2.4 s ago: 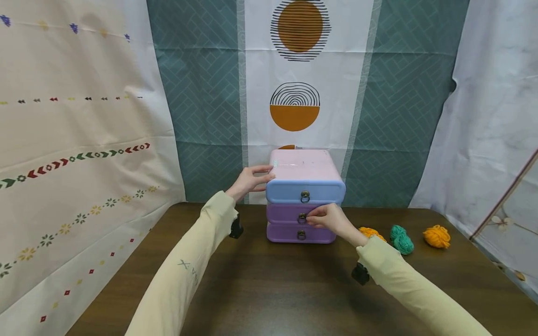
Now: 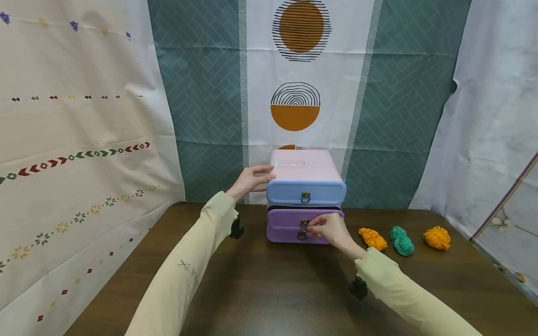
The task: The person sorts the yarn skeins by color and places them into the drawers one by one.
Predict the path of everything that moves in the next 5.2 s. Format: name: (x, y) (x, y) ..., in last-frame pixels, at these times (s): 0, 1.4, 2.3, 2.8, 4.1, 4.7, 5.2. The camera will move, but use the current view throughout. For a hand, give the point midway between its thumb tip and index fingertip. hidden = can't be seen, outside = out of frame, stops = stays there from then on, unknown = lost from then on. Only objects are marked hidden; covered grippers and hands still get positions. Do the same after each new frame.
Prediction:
right hand: (306, 229) (306, 238) (322, 241) (337, 239) (396, 227) (402, 234) (401, 237)

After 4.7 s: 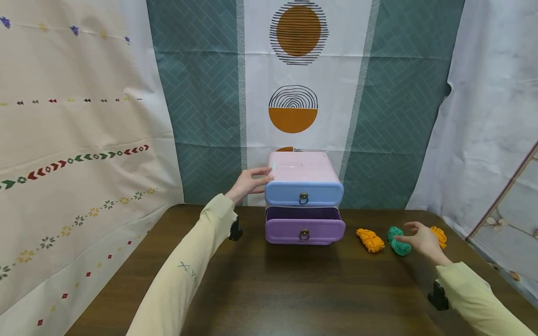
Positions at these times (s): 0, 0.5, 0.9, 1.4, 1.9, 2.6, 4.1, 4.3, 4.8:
green yarn skein: (398, 241) (398, 241) (399, 240) (401, 232) (384, 213) (367, 203) (312, 205) (312, 204) hidden
right hand: (398, 233) (398, 236) (401, 240) (405, 234) (390, 214) (375, 204) (318, 203) stops

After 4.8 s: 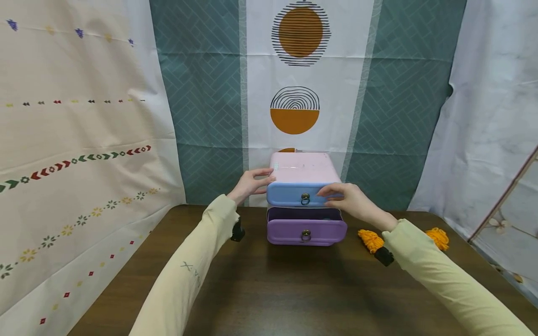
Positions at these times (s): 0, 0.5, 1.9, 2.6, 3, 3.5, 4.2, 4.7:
purple middle drawer with ring pull: (306, 230) (306, 230) (306, 230) (306, 229) (305, 226) (303, 219) stops
right hand: (320, 201) (320, 202) (312, 239) (307, 241) (305, 237) (304, 230) (303, 226) (303, 225)

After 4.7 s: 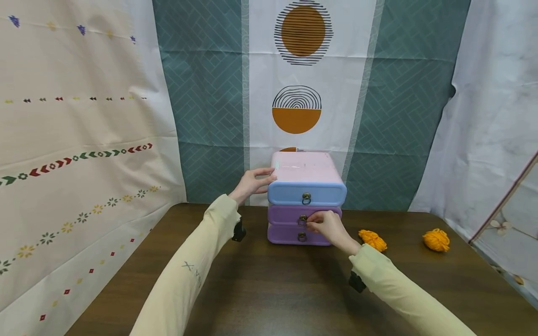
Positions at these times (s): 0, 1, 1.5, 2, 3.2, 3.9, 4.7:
right hand: (304, 224) (305, 239) (303, 241) (301, 242) (304, 243) (305, 250) (306, 257)

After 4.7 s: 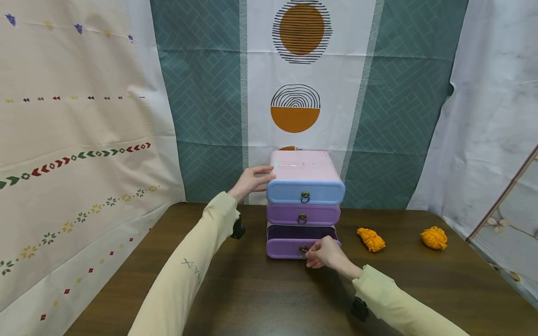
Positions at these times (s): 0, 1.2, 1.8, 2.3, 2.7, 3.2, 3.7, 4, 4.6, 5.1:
right hand: (304, 257) (304, 260) (305, 261) (304, 264) (304, 266) (322, 267) (334, 259) (346, 247) (367, 228) (374, 231)

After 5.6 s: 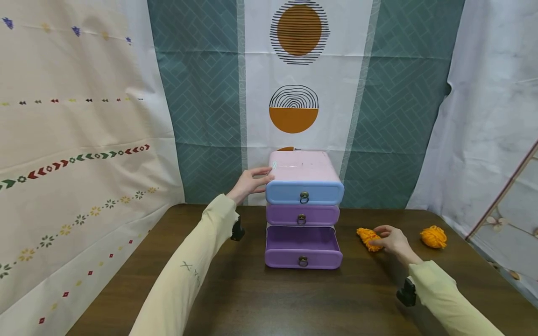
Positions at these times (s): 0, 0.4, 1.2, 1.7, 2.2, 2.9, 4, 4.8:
oblong orange yarn skein: (370, 240) (370, 240) (364, 234) (354, 232) (340, 234) (313, 234) (289, 234) (291, 246)
right hand: (371, 238) (371, 240) (369, 233) (361, 230) (347, 232) (319, 231) (294, 230) (294, 233)

